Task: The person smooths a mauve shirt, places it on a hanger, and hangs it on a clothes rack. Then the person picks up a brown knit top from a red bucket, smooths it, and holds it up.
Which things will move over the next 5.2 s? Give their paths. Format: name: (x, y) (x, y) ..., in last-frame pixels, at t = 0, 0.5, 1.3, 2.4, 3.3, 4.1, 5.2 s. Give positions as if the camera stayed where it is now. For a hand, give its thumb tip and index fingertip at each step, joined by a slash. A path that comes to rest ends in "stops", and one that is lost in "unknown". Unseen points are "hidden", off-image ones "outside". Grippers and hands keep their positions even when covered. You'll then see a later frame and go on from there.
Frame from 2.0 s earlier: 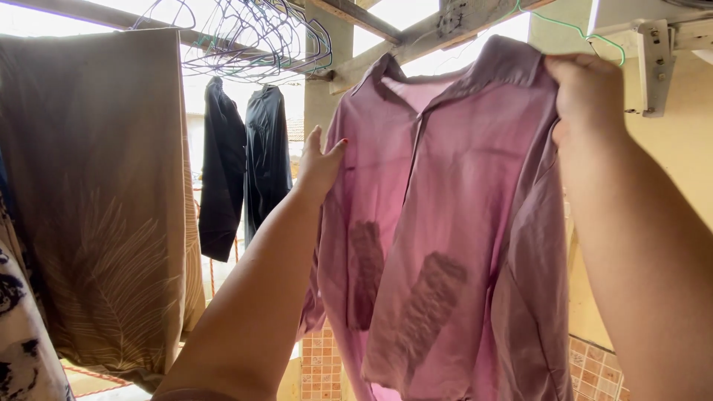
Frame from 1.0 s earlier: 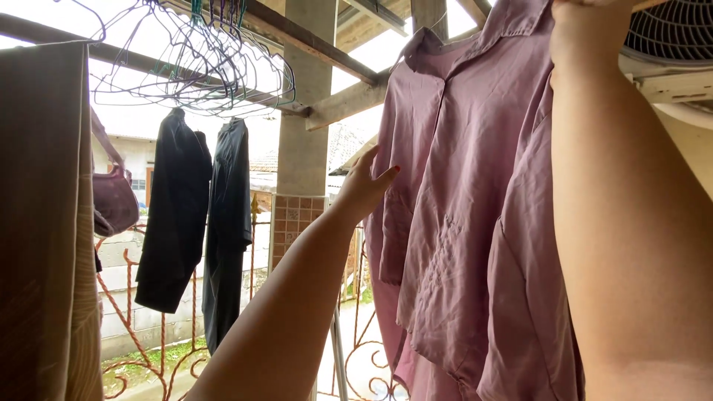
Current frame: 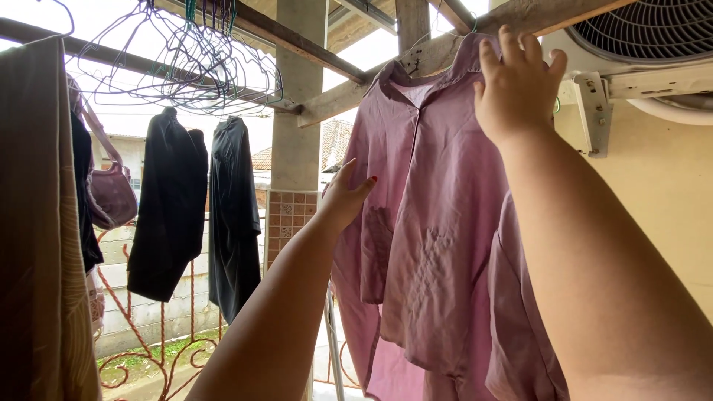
left hand: (374, 178)/(354, 158) (351, 194)/(331, 168) (271, 320)/(251, 278) outside unknown
right hand: (476, 80)/(484, 37) (457, 129)/(463, 86) (466, 274)/(471, 229) outside unknown

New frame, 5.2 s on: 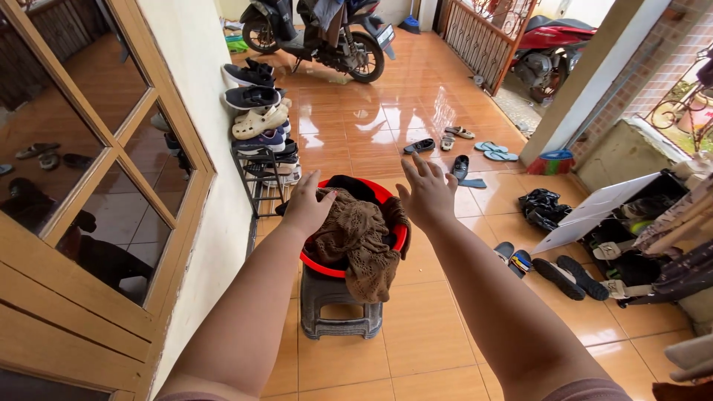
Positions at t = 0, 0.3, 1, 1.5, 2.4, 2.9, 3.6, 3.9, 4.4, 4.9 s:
brown knit top: (354, 236) (354, 236) (354, 236) (350, 223) (362, 218) (364, 177) (477, 194) (564, 230) outside outside
left hand: (335, 191)/(318, 172) (326, 196)/(312, 181) (340, 250)/(324, 226) (331, 252)/(327, 235) (333, 202)/(334, 188) (345, 132)/(341, 116) (476, 129)/(482, 105) (584, 161)/(597, 133) outside outside
right hand: (399, 186)/(404, 162) (377, 195)/(380, 176) (343, 255)/(344, 216) (352, 249)/(349, 232) (359, 207)/(359, 187) (374, 139)/(373, 110) (517, 151)/(521, 106) (634, 195)/(654, 146) outside outside

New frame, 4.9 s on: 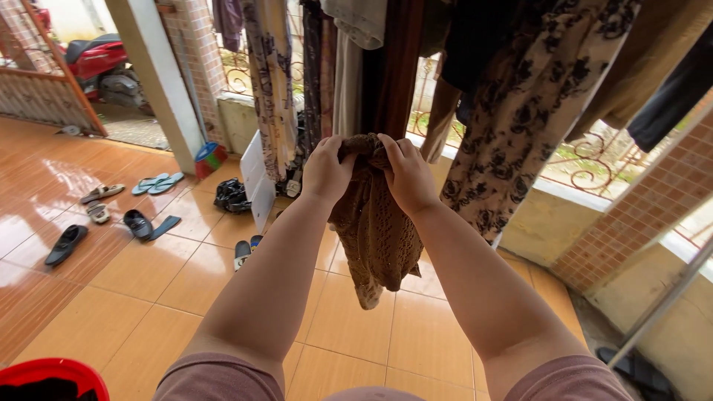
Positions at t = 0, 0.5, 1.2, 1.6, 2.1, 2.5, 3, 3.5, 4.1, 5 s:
brown knit top: (373, 217) (386, 247) (358, 272) (397, 267) (404, 274) (429, 294) (441, 253) (438, 266) (443, 257) (436, 245)
left hand: (351, 154)/(346, 146) (375, 165)/(381, 158) (399, 186)/(387, 171) (409, 180)/(399, 169) (454, 172)/(440, 180) (452, 235)/(438, 225) (456, 171)/(438, 195) (421, 217)/(415, 212) (419, 196)/(407, 192) (382, 183)/(391, 171)
right hand: (391, 166)/(380, 135) (406, 177)/(420, 185) (399, 196)/(399, 184) (441, 179)/(447, 180) (419, 198)/(428, 180) (494, 158)/(491, 193) (460, 186)/(478, 175) (488, 211)/(483, 190) (512, 208)/(508, 190) (495, 192)/(493, 194)

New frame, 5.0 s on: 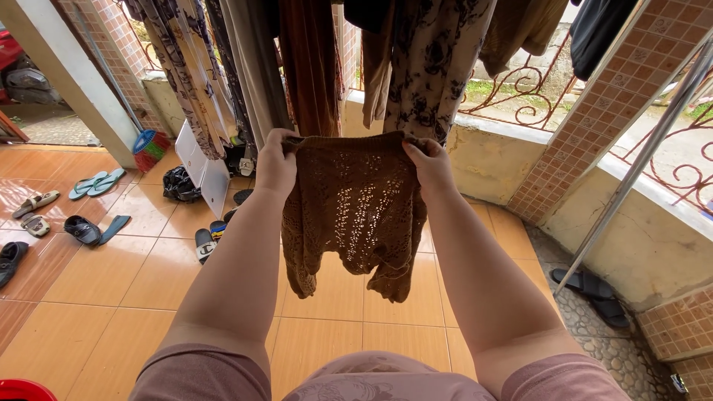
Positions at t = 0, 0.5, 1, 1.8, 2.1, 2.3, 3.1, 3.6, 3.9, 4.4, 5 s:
brown knit top: (354, 206) (352, 204) (336, 218) (381, 236) (373, 224) (362, 222) (352, 224) (350, 222) (348, 222) (341, 225) (348, 217)
left hand: (288, 151)/(295, 137) (283, 136)/(291, 142) (348, 147)/(347, 144) (356, 196)/(356, 191) (319, 186)/(316, 188) (305, 179)/(303, 181) (288, 168)/(276, 167) (279, 171)/(275, 170) (278, 173)/(270, 170) (270, 175)/(268, 172) (272, 176)/(283, 157)
right hand: (405, 144)/(406, 146) (409, 132)/(399, 144) (348, 166)/(357, 141) (374, 149)/(377, 141) (402, 156)/(402, 148) (401, 163)/(401, 156) (402, 182)/(404, 166) (400, 182)/(402, 170) (398, 186)/(403, 175) (402, 180)/(402, 174) (418, 172)/(410, 153)

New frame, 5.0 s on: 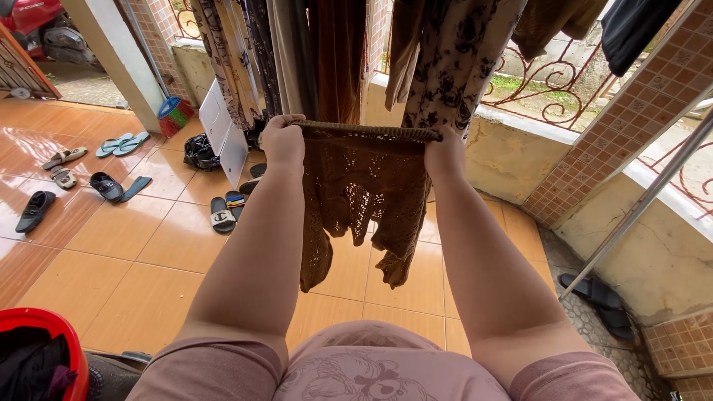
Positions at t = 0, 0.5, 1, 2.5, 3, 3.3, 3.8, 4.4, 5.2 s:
brown knit top: (362, 189) (364, 184) (363, 186) (315, 192) (317, 185) (312, 188) (311, 183) (326, 164) (333, 122)
left hand: (291, 141)/(304, 123) (289, 140)/(299, 127) (286, 140)/(290, 131) (256, 152)/(246, 141) (259, 156)/(258, 158) (269, 157)/(261, 160) (232, 122)/(237, 122) (237, 93)/(230, 96) (222, 38)/(230, 38)
right hand: (436, 152)/(430, 132) (444, 159)/(428, 133) (431, 153)/(435, 140) (396, 150)/(397, 145) (399, 137)/(393, 125) (397, 147)/(390, 145) (406, 131)/(407, 132) (426, 107)/(436, 113) (435, 59)/(456, 63)

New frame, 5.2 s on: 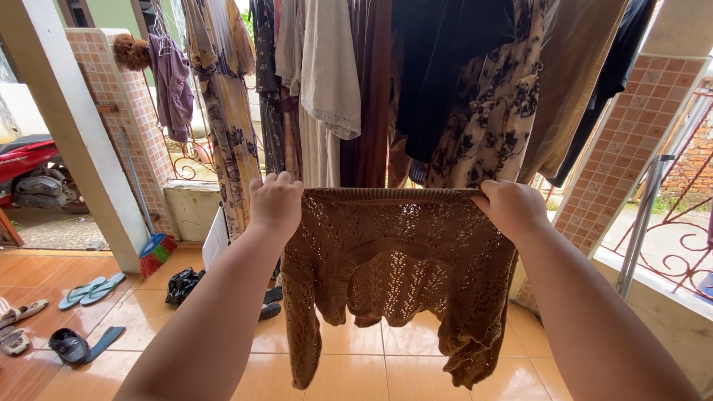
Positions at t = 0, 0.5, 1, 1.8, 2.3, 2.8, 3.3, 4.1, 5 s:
brown knit top: (396, 258) (395, 264) (396, 256) (388, 302) (391, 296) (384, 301) (385, 325) (415, 336) (415, 350)
left hand: (291, 198)/(296, 197) (288, 199)/(294, 198) (306, 186)/(304, 185) (322, 248)/(333, 231) (316, 247)/(328, 230) (308, 251)/(320, 235) (294, 261)/(306, 255) (358, 241)/(355, 272) (390, 259)/(383, 282)
right hand: (475, 202)/(492, 204) (479, 203)/(495, 205) (482, 184)/(485, 188) (467, 250)/(474, 249) (476, 247)/(474, 240) (473, 254)/(464, 237) (466, 252)/(467, 263) (489, 252)/(487, 269) (478, 248)/(478, 283)

